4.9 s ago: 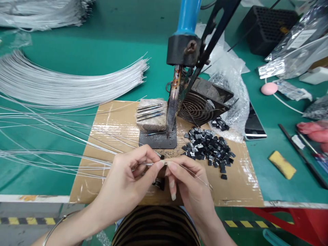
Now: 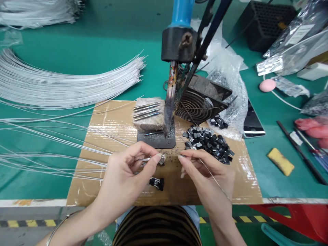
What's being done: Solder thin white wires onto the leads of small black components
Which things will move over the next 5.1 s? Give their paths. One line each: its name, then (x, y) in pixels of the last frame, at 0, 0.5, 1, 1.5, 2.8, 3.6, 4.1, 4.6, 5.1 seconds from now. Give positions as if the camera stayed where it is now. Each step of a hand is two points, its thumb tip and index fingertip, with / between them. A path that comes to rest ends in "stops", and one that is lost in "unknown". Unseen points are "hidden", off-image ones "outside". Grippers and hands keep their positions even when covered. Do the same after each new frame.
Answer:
small bunch of thin white wires: (74, 144) (76, 144) (77, 145) (78, 145) (79, 137) (78, 131) (77, 129) (75, 129) (74, 129)
small black component: (162, 159) (163, 159) (164, 159) (166, 163) (166, 148) (166, 140) (165, 138) stops
thin silver solder wire: (211, 174) (209, 176) (207, 173) (198, 178) (195, 175) (196, 169) stops
left hand: (160, 158)/(158, 160) (160, 157)/(158, 161) (162, 157)/(160, 163) (165, 160)/(165, 168) (164, 149)/(164, 153) (161, 142)/(160, 145) (161, 139)/(160, 141) stops
right hand: (180, 157)/(181, 155) (181, 156)/(179, 156) (179, 156)/(177, 155) (170, 154)/(171, 160) (186, 159)/(185, 169) (179, 150)/(184, 160) stops

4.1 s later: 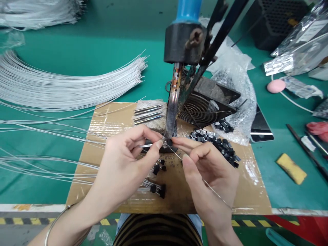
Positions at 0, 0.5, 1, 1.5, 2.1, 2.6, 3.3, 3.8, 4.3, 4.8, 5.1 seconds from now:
small bunch of thin white wires: (74, 135) (72, 136) (72, 136) (71, 135) (69, 136) (68, 136) (66, 136) (65, 136) (65, 136) stops
right hand: (182, 154)/(188, 168) (181, 155)/(187, 167) (183, 156)/(187, 168) (183, 156)/(187, 167) (182, 156)/(185, 168) (181, 155)/(184, 168) (179, 155)/(183, 166) stops

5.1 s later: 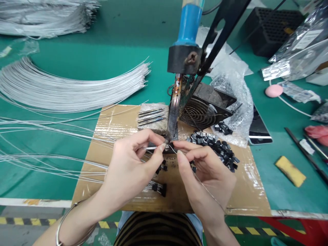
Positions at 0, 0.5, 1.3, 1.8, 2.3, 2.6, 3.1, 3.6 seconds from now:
small bunch of thin white wires: (74, 135) (74, 135) (75, 134) (74, 135) (74, 134) (70, 139) (54, 151) (86, 145)
small black component: (170, 146) (170, 147) (169, 147) (170, 147) (169, 148) (159, 158) (155, 170) hidden
left hand: (163, 147)/(164, 151) (163, 147)/(164, 151) (163, 147)/(164, 150) (163, 147)/(164, 152) (163, 149)/(163, 153) (154, 160)/(155, 161) (145, 171)/(149, 172) (161, 237)/outside
right hand: (179, 157)/(182, 164) (177, 156)/(180, 164) (178, 155)/(180, 164) (178, 157)/(181, 164) (177, 158)/(180, 166) (243, 162)/(244, 172) (317, 222)/(309, 224) unknown

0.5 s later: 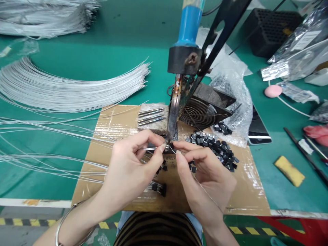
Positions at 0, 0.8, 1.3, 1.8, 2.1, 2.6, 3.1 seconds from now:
small bunch of thin white wires: (74, 135) (75, 134) (74, 135) (74, 135) (70, 139) (54, 151) (86, 145)
small black component: (170, 147) (170, 147) (170, 147) (169, 148) (159, 158) (155, 170) hidden
left hand: (163, 147)/(164, 151) (163, 147)/(164, 150) (163, 147)/(164, 152) (163, 149)/(163, 153) (154, 160)/(155, 161) (145, 171)/(150, 172) (161, 237)/outside
right hand: (177, 156)/(180, 164) (178, 155)/(180, 164) (178, 157)/(181, 164) (177, 158)/(180, 166) (242, 162)/(243, 172) (316, 221)/(308, 223) unknown

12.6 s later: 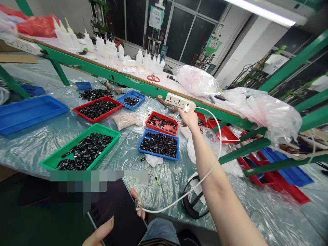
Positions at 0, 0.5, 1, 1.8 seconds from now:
smartphone: hidden (121, 230) outside outside
white charger with cable: (210, 171) (210, 175) (201, 228) outside
right hand: (181, 112)/(185, 111) (184, 108)/(186, 108) (157, 174)/(151, 176) outside

